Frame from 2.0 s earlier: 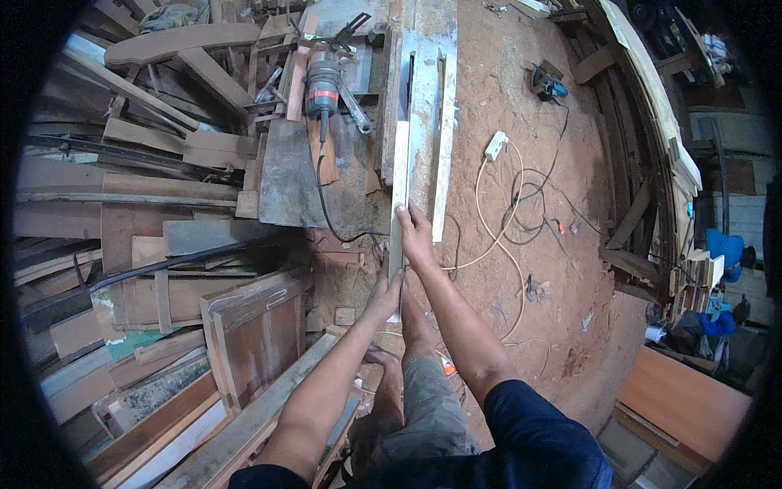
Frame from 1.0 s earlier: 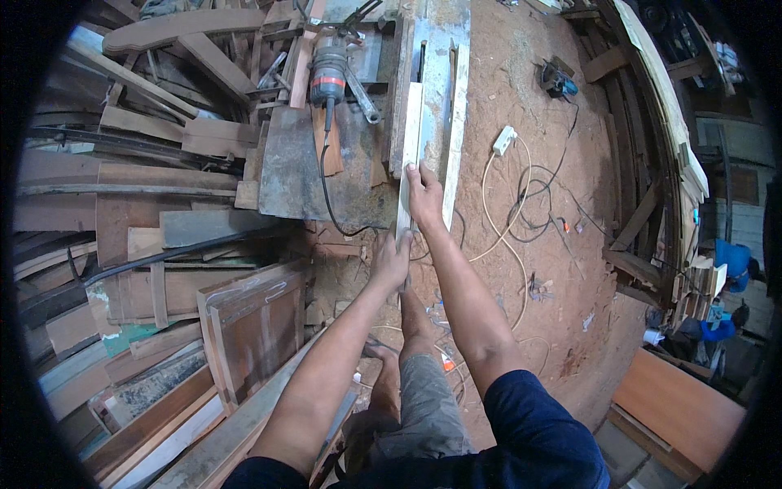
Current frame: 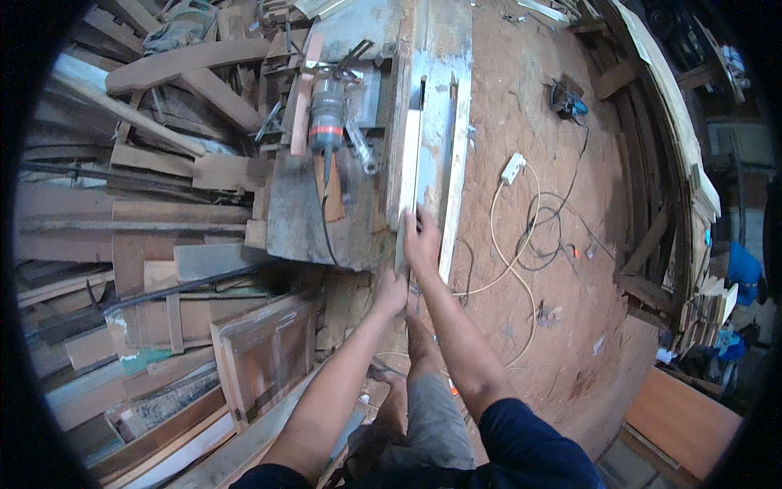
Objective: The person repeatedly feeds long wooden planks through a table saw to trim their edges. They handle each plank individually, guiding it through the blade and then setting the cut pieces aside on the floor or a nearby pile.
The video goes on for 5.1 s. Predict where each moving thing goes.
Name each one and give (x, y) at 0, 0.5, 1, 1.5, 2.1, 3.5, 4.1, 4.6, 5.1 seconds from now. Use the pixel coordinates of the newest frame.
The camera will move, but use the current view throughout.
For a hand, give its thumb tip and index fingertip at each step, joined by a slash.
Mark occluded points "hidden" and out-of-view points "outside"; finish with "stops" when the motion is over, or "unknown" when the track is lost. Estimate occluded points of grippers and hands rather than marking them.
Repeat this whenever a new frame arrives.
pale wooden plank: (407, 196) (405, 177) (412, 193) (409, 157) (409, 212) (399, 252) (399, 252) (399, 252) (381, 227)
long narrow wooden stick: (456, 177) (456, 177) (456, 177) (456, 177) (456, 306) (415, 371) (428, 359) (431, 345) (423, 340)
left hand: (406, 264)/(393, 258) (400, 232)/(372, 219) (407, 228)/(378, 224) (405, 211)/(377, 207) (403, 176)/(371, 173) (415, 402)/(422, 397) (437, 413)/(443, 417) (438, 390)/(443, 398) (431, 385)/(436, 393)
right hand: (409, 211)/(419, 206) (410, 236)/(417, 226) (413, 235)/(417, 222) (414, 220)/(419, 211) (448, 378)/(447, 373) (414, 465)/(418, 448) (432, 451)/(430, 435) (430, 448)/(433, 427) (421, 453)/(429, 430)

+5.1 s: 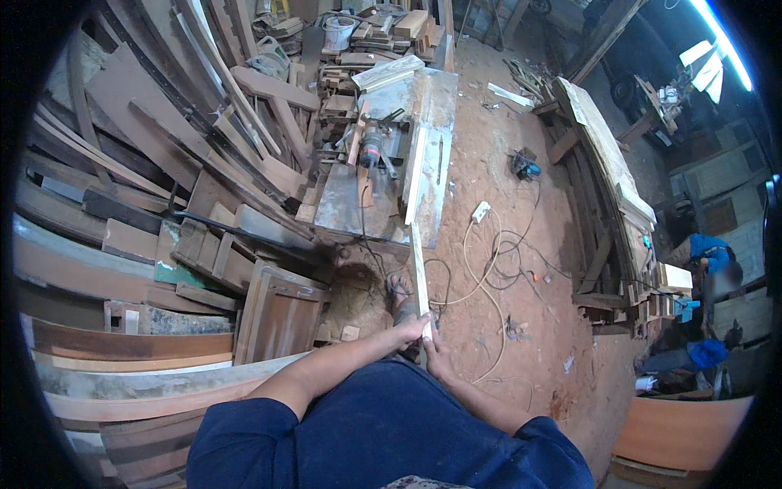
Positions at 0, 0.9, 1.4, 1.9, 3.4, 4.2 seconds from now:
pale wooden plank: (415, 175) (420, 160) (419, 151) (423, 144) (432, 127) (434, 120)
long narrow wooden stick: (422, 287) (427, 273) (428, 266) (429, 257) (433, 233) (435, 224)
left hand: (428, 315)/(431, 329) (434, 299)/(437, 313) (434, 292)/(438, 306) (435, 284)/(438, 299) (438, 245)/(442, 259) (442, 232)/(443, 245)
right hand: (425, 339)/(429, 332) (428, 325)/(431, 315) (429, 313)/(428, 307) (430, 306)/(431, 297) (434, 267)/(436, 258) (439, 253)/(436, 250)

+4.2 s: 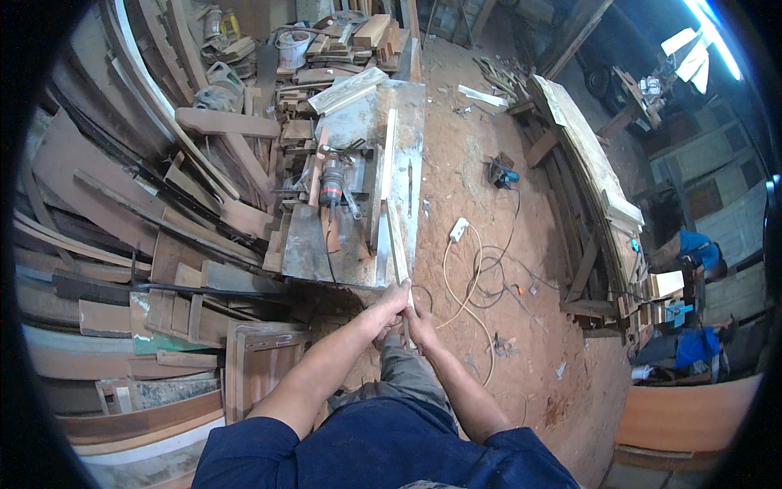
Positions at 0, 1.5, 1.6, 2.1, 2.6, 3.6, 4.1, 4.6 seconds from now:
pale wooden plank: (389, 153) (381, 101) (381, 101) (383, 105) (395, 121) (444, 259) (482, 292) (523, 280)
long narrow wooden stick: (401, 267) (353, 191) (346, 196) (359, 182) (346, 179) (357, 182) (363, 184) (363, 184)
thin pale wooden board: hidden hidden hidden hidden hidden (377, 280) (352, 320) (342, 343)
left hand: (409, 280)/(412, 291) (353, 251)/(350, 253) (347, 254)/(339, 252) (353, 238)/(338, 228) (363, 212)/(346, 202) (348, 291)/(387, 288) (333, 352)/(350, 335) (349, 350)/(339, 345)
right hand: (407, 306)/(405, 300) (389, 242)/(391, 244) (399, 203)/(403, 205) (378, 137)/(391, 138) (407, 143)/(413, 148) (474, 347)/(437, 318) (481, 343)/(477, 328) (522, 307)/(519, 309)

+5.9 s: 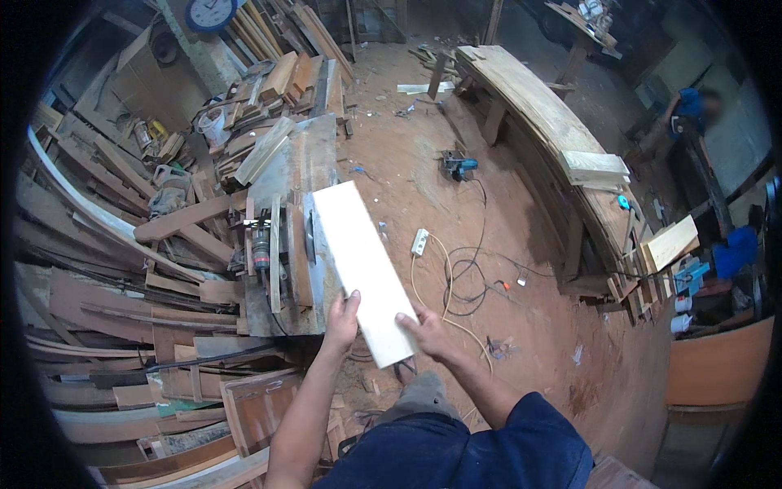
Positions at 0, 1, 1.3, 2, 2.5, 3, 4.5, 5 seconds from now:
thin pale wooden board: (363, 274) (385, 122) stops
left hand: (356, 294)/(355, 287) (317, 406)/(320, 408) (325, 397)/(329, 403) (301, 458)/(304, 459) (296, 465)/(303, 469) (296, 467)/(303, 470) (271, 435)/(279, 439) (216, 391)/(222, 392)
right hand: (397, 318)/(396, 303) (489, 212)/(484, 219) (398, 321)/(394, 325) (418, 381)/(421, 386) (466, 352)/(454, 359) (617, 318)/(600, 295) (291, 365)/(296, 359) (294, 353)/(301, 356)

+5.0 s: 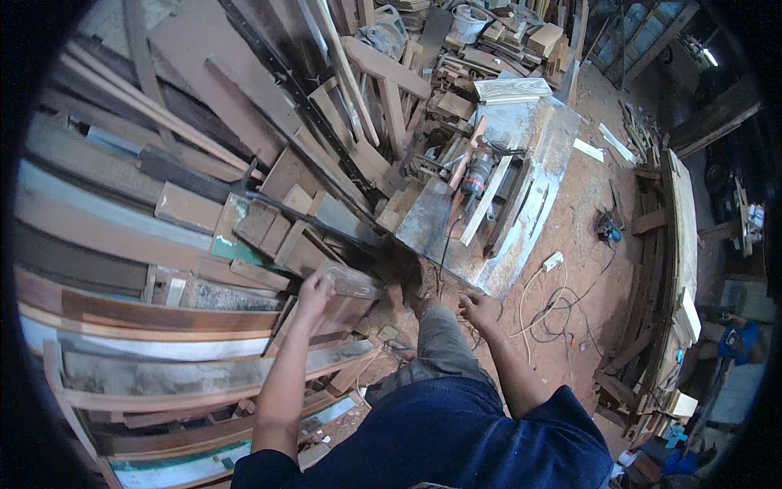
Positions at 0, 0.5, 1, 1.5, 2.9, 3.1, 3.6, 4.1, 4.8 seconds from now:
curved plank with bold grain: (512, 88) (512, 88) (508, 93) (528, 101) (511, 135) (512, 143) (462, 238) (418, 330) (358, 354)
pale plank with dark stain: (511, 100) (511, 100) (510, 103) (533, 112) (523, 144) (524, 156) (476, 250) (431, 343) (372, 363)
left hand: (329, 278)/(331, 281) (240, 78)/(220, 65) (234, 74)/(218, 66) (226, 83)/(215, 77) (243, 75)/(236, 70) (247, 76)/(238, 66) (360, 184)/(354, 184) (397, 329)/(414, 329) (339, 358)/(355, 352)
right hand: (463, 297)/(461, 301) (431, 110)/(428, 115) (486, 98)/(494, 114) (494, 94)/(500, 102) (517, 146)/(522, 159) (508, 172)/(522, 182) (456, 280)/(465, 283) (434, 374)/(428, 368) (596, 221)/(601, 222)

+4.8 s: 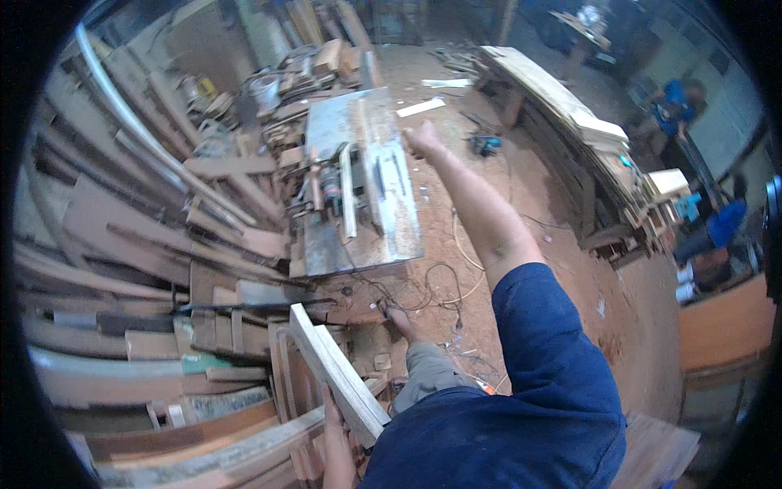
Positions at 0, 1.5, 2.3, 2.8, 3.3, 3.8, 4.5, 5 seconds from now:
curved plank with bold grain: (332, 373) (323, 368) (337, 226) (338, 189) stops
pale plank with dark stain: (351, 373) (345, 365) (410, 259) (405, 244) (357, 312) (364, 368) (409, 263) (397, 241)
left hand: (321, 386)/(337, 378) (317, 378)/(338, 371) (333, 226)/(327, 237) (357, 215)/(358, 224) (340, 317)/(361, 319) (355, 380)/(376, 377) (400, 290)/(395, 285) (412, 262)/(402, 262)
right hand: (405, 133)/(416, 131) (297, 291)/(305, 279) (422, 235)/(420, 243) (417, 224)/(416, 233) (353, 225)/(357, 213) (292, 214)/(299, 195) (413, 252)/(410, 248) (394, 232)/(401, 225)

